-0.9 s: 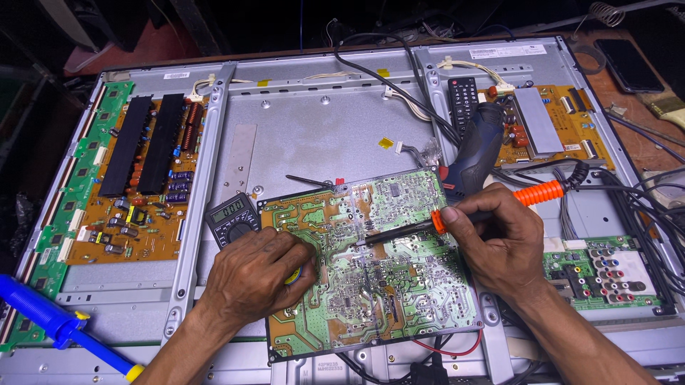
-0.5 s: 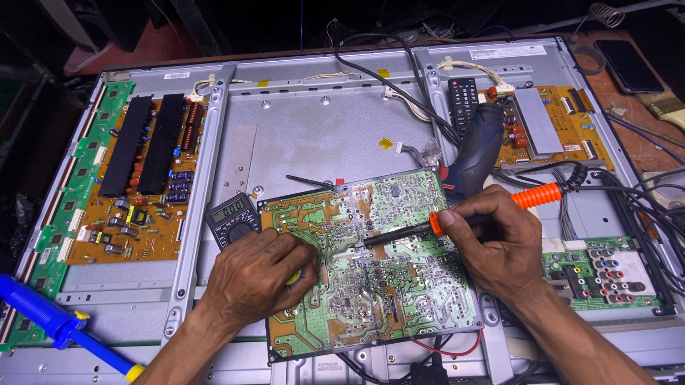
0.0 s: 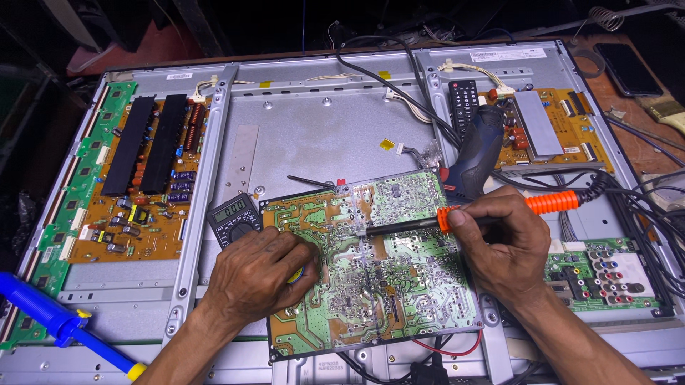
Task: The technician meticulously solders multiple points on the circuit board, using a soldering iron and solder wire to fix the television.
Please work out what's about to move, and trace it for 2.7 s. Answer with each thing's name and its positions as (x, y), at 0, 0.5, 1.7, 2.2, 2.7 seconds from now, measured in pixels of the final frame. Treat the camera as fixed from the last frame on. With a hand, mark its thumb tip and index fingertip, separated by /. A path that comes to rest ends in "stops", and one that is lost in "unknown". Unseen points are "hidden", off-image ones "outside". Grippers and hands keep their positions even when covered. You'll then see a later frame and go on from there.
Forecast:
orange-handled soldering iron: (469, 216) (470, 210) (474, 204) (470, 206) (469, 199)
right hand: (454, 213)/(466, 217) (459, 206)/(470, 203) (473, 203)/(485, 196) (467, 206)/(478, 198) (468, 199)/(479, 188)

